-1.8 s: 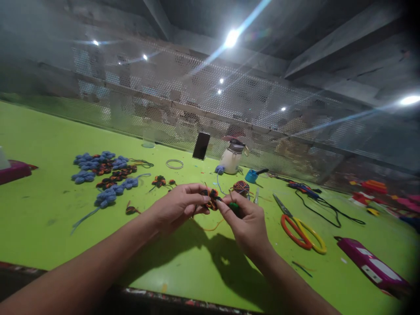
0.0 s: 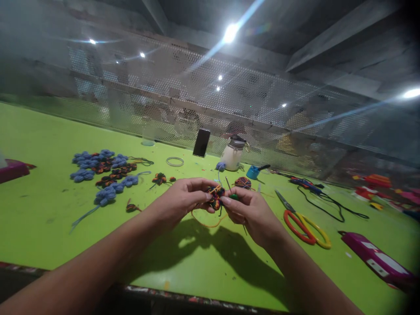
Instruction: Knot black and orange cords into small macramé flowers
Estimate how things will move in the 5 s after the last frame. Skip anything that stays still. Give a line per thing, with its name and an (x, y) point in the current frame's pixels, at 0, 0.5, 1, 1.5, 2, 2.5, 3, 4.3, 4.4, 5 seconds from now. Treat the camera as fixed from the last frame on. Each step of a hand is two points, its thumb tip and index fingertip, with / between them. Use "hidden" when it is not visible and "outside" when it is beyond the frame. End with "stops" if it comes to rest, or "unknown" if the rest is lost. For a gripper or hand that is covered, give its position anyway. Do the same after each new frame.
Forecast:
left hand: (216, 197)/(222, 188) (215, 203)/(222, 185) (217, 199)/(221, 190) (217, 200)/(216, 202) (217, 198)/(214, 200) (215, 194)/(215, 196) (217, 196)/(217, 198) stops
right hand: (223, 199)/(224, 202) (224, 199)/(225, 202) (221, 200)/(222, 204) (220, 200)/(222, 204) (222, 195)/(222, 203) (225, 202)/(222, 209) (229, 202)/(224, 206) (226, 203)/(226, 213) (224, 202)/(226, 215) (220, 198)/(220, 212)

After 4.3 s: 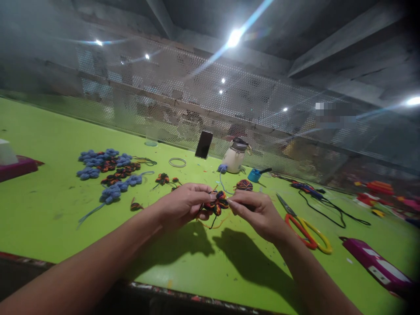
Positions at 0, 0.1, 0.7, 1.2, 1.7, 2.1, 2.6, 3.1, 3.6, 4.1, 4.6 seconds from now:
black and orange cord flower: (217, 204) (217, 202) (217, 197) (218, 197) (216, 198) (215, 197) (216, 197) (216, 198) (218, 198) stops
left hand: (221, 198)/(221, 201) (221, 197)/(222, 200) (222, 203)/(219, 201) (221, 200)/(220, 197) (221, 199)/(223, 197) (216, 186)/(221, 193) (215, 196)/(217, 193) (217, 194)/(218, 194) (219, 196)/(217, 196) (220, 194)/(218, 194) (221, 193)/(219, 193)

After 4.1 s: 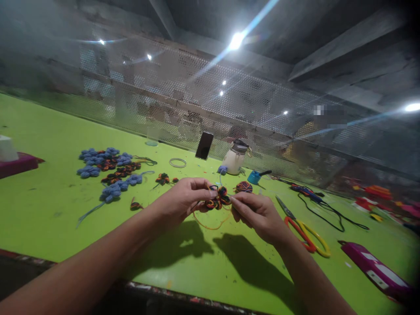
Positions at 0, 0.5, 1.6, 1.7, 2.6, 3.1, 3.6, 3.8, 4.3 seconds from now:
black and orange cord flower: (219, 198) (219, 196) (218, 204) (218, 204) (216, 211) (217, 203) (214, 201) (213, 199) (219, 196)
left hand: (220, 195)/(219, 195) (221, 194)/(219, 194) (219, 202)/(221, 201) (219, 202)/(221, 201) (221, 208)/(222, 208) (221, 199)/(219, 198) (221, 192)/(211, 186) (217, 183)/(216, 184) (209, 169)/(203, 179)
right hand: (232, 203)/(233, 217) (232, 201)/(228, 212) (232, 207)/(230, 219) (232, 207)/(230, 218) (235, 209)/(229, 212) (228, 206)/(226, 216) (224, 208)/(213, 192) (223, 205)/(215, 191) (227, 202)/(222, 189)

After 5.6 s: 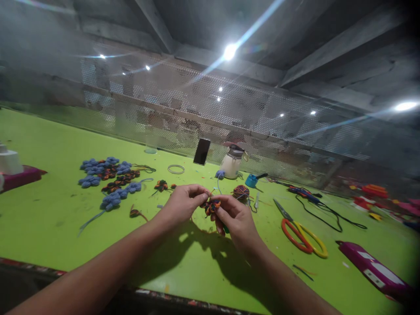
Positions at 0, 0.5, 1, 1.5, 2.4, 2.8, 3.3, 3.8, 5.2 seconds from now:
green-handled crochet hook: (226, 229) (226, 229) (231, 228) hidden hidden hidden hidden hidden (238, 220)
left hand: (212, 196)/(213, 197) (211, 187)/(210, 201) (213, 201)/(213, 198) (213, 204)/(210, 204) (212, 207)/(203, 205) (211, 208)/(203, 205) (214, 201)/(208, 205) (213, 202)/(216, 196) (220, 210)/(220, 208)
right hand: (215, 206)/(212, 201) (214, 207)/(212, 202) (216, 206)/(215, 200) (224, 209)/(221, 185) (229, 214)/(223, 210) (231, 214)/(224, 213) (232, 214)/(222, 218) (236, 209)/(235, 216) (217, 211)/(218, 212)

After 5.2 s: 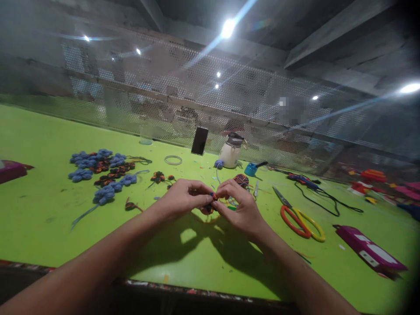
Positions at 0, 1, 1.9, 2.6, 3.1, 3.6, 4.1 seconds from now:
black and orange cord flower: (209, 204) (215, 200) (227, 200) (226, 195) (224, 197) (222, 198) (225, 195)
left hand: (218, 201)/(218, 199) (214, 201)/(217, 184) (210, 211)/(232, 214) (212, 205)/(224, 204) (212, 207)/(227, 204) (210, 204)/(225, 195) (213, 202)/(233, 196)
right hand: (215, 202)/(216, 203) (226, 200)/(224, 203) (245, 191)/(240, 192) (236, 234)/(239, 238) (232, 203)/(231, 188) (232, 209)/(228, 197) (232, 189)/(225, 189)

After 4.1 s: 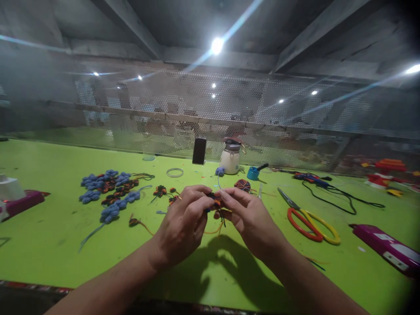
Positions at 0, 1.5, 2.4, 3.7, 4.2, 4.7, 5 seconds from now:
black and orange cord flower: (215, 203) (208, 203) (209, 211) (210, 222) (211, 221) (211, 219) (210, 217)
left hand: (205, 211)/(220, 203) (208, 208)/(215, 193) (212, 219)/(215, 205) (212, 227)/(218, 220) (211, 226)/(218, 219) (211, 224)/(217, 215) (210, 221)/(215, 211)
right hand: (221, 196)/(216, 197) (220, 198)/(215, 200) (217, 203)/(222, 209) (217, 200)/(221, 205) (218, 199)/(222, 205) (225, 194)/(225, 195) (220, 222)/(224, 226)

